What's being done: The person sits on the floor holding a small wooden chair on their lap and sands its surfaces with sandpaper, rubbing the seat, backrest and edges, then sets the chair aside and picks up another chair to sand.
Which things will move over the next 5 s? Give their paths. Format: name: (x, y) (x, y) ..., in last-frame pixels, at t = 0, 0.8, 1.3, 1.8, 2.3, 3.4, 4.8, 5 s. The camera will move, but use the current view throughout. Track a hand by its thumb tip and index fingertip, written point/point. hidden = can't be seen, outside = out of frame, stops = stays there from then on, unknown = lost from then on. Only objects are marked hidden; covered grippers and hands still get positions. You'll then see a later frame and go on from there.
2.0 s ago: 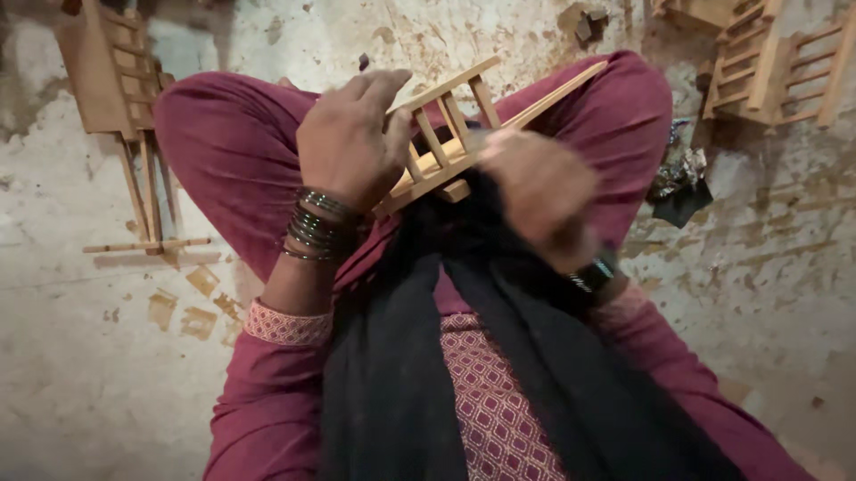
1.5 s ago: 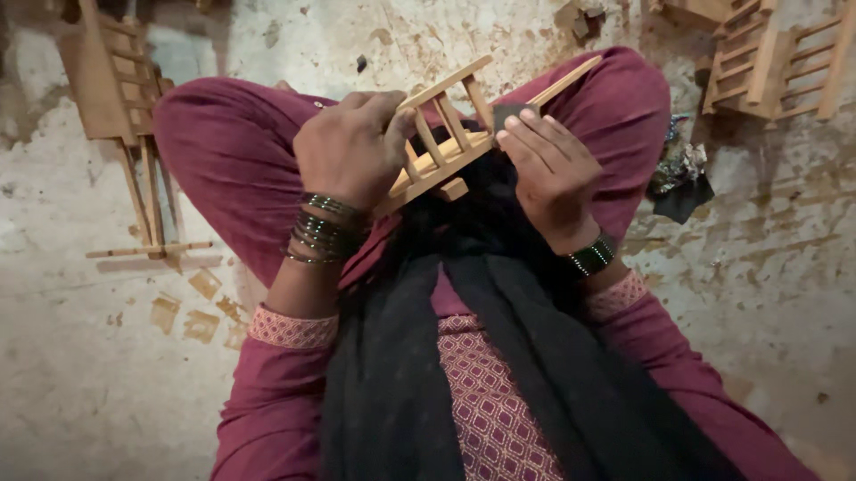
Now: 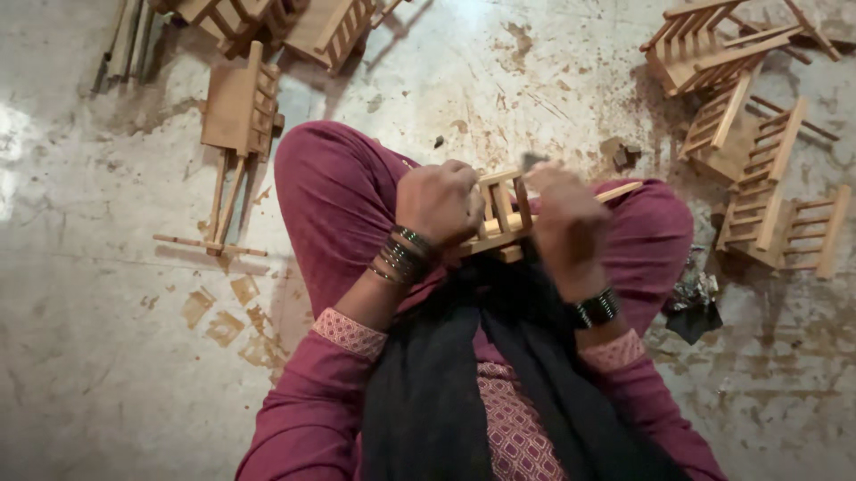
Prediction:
small dark piece of sandpaper: (534, 163) (570, 177) (569, 176) hidden hidden (442, 272) hidden (506, 185)
left hand: (477, 192)/(471, 188) (467, 232)/(483, 208) (506, 274)/(510, 231) (495, 259)/(503, 236) (485, 259)/(492, 240) (439, 184)/(484, 190) (443, 189)/(486, 183) (443, 194)/(481, 191)
right hand: (532, 189)/(526, 175) (580, 183)/(585, 175) (562, 188)/(564, 178) (517, 223)/(505, 211) (532, 230)/(518, 212) (467, 269)/(446, 264) (562, 220)/(535, 216) (520, 196)/(507, 193)

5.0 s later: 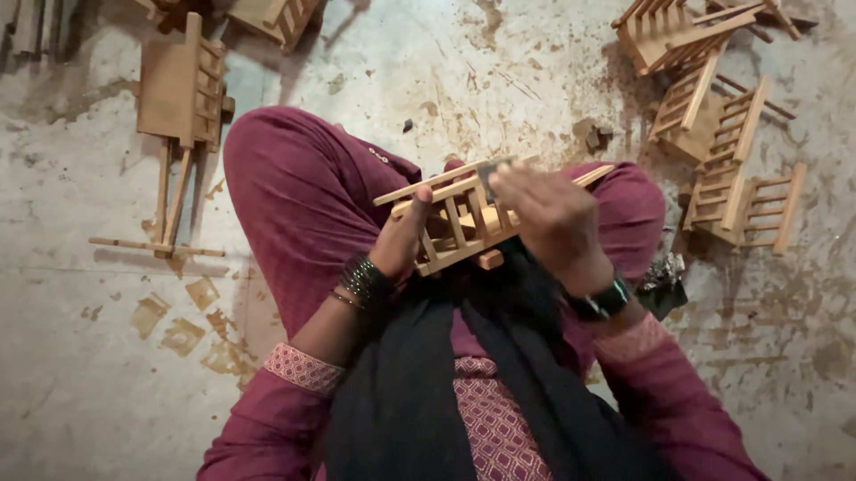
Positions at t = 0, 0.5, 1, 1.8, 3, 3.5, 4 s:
small dark piece of sandpaper: (492, 178) (508, 182) (507, 189) (537, 237) (561, 218) (617, 187) (545, 189)
left hand: (426, 187)/(463, 181) (420, 191)/(451, 186) (415, 194)/(440, 194) (444, 287)/(448, 213) (408, 223)/(338, 174) (418, 213)/(415, 199) (414, 204)/(413, 199)
right hand: (507, 188)/(494, 186) (534, 192)/(518, 183) (533, 204)/(517, 192) (553, 238)/(550, 227) (572, 208)/(557, 207) (624, 189)/(629, 178) (546, 189)/(549, 183)

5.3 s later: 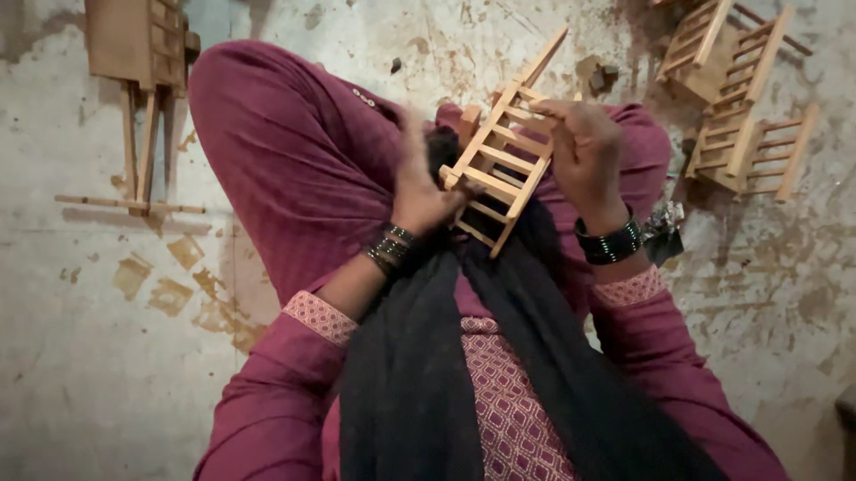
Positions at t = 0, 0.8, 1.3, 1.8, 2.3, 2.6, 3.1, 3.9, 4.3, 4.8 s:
small dark piece of sandpaper: hidden hidden (472, 205) (466, 215) (465, 218) (471, 134) (475, 124) (468, 120) (451, 145) (464, 116)
left hand: (482, 182)/(433, 103) (465, 187)/(445, 111) (469, 191)/(455, 118) (468, 189)/(449, 112) (473, 189)/(458, 115) (476, 198)/(468, 127) (472, 186)/(460, 118) (467, 188)/(457, 119) (466, 184)/(462, 125) (458, 188)/(453, 116)
right hand: (557, 115)/(541, 104) (495, 221)/(473, 220) (501, 216)/(484, 207) (493, 234)/(479, 222) (495, 221)/(476, 211) (491, 153)/(478, 116) (484, 153)/(476, 133) (489, 141)/(474, 124) (479, 157)/(460, 148) (500, 119)/(481, 121)

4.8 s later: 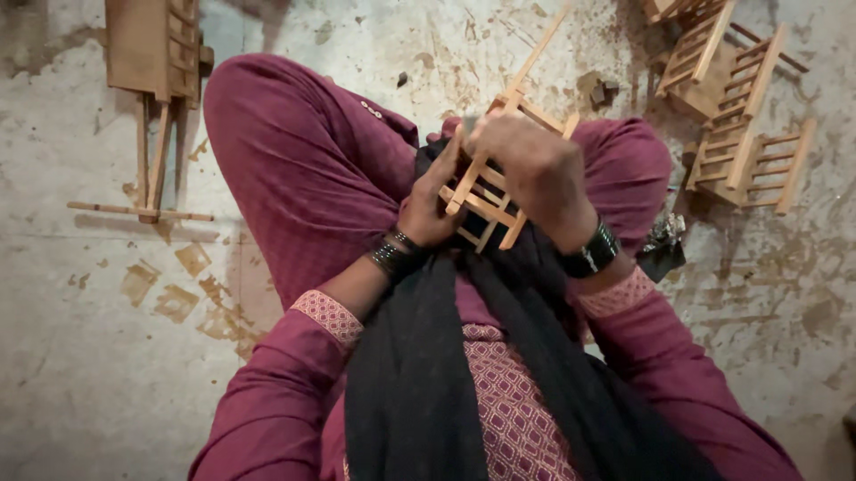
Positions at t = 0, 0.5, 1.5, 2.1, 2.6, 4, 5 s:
small wooden chair-like cart with slatted sides and long poles: (503, 167) (519, 190) (479, 120) (517, 136) (510, 129) (503, 131) (503, 137)
small dark piece of sandpaper: (471, 130) (536, 142) (636, 161) (541, 176) (541, 148) (578, 110) (561, 64)
left hand: (464, 198)/(459, 129) (498, 227)/(501, 165) (495, 173)/(480, 112) (518, 219)/(534, 165) (471, 125)/(472, 85) (464, 127)/(460, 95) (472, 134)/(464, 98)
right hand: (505, 133)/(487, 134) (529, 136)/(528, 131) (648, 160)/(645, 148) (551, 160)/(551, 153) (555, 138)/(555, 138) (557, 97)/(563, 99) (548, 77)/(547, 99)

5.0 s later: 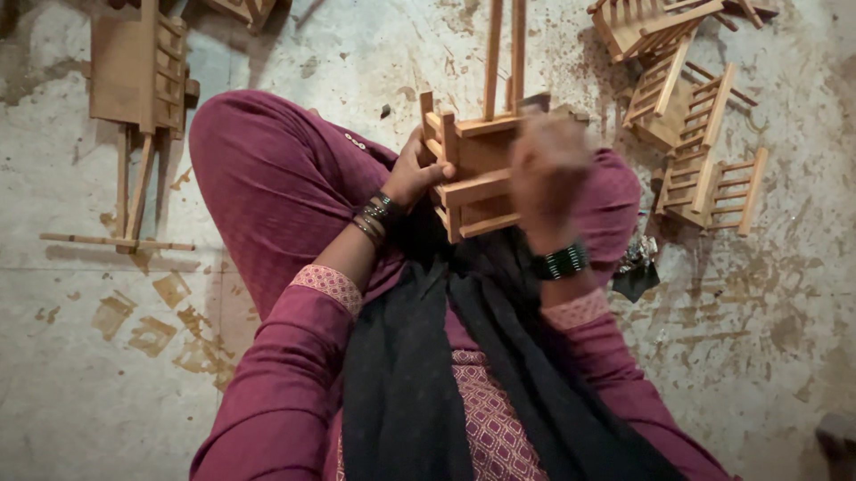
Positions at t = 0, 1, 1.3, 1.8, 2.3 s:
small wooden chair-like cart with slatted sides and long poles: (483, 168) (500, 174) (497, 175) (492, 159) (497, 181)
small dark piece of sandpaper: (535, 104) (521, 16) (585, 53) (553, 157) (494, 214)
left hand: (453, 166)/(445, 131) (470, 180)/(458, 128) (466, 183)/(460, 130) (452, 156)/(442, 132) (456, 187)/(444, 132)
right hand: (523, 116)/(523, 136) (518, 26)/(533, 31) (607, 76)/(581, 84) (562, 163)/(558, 157) (510, 220)/(502, 213)

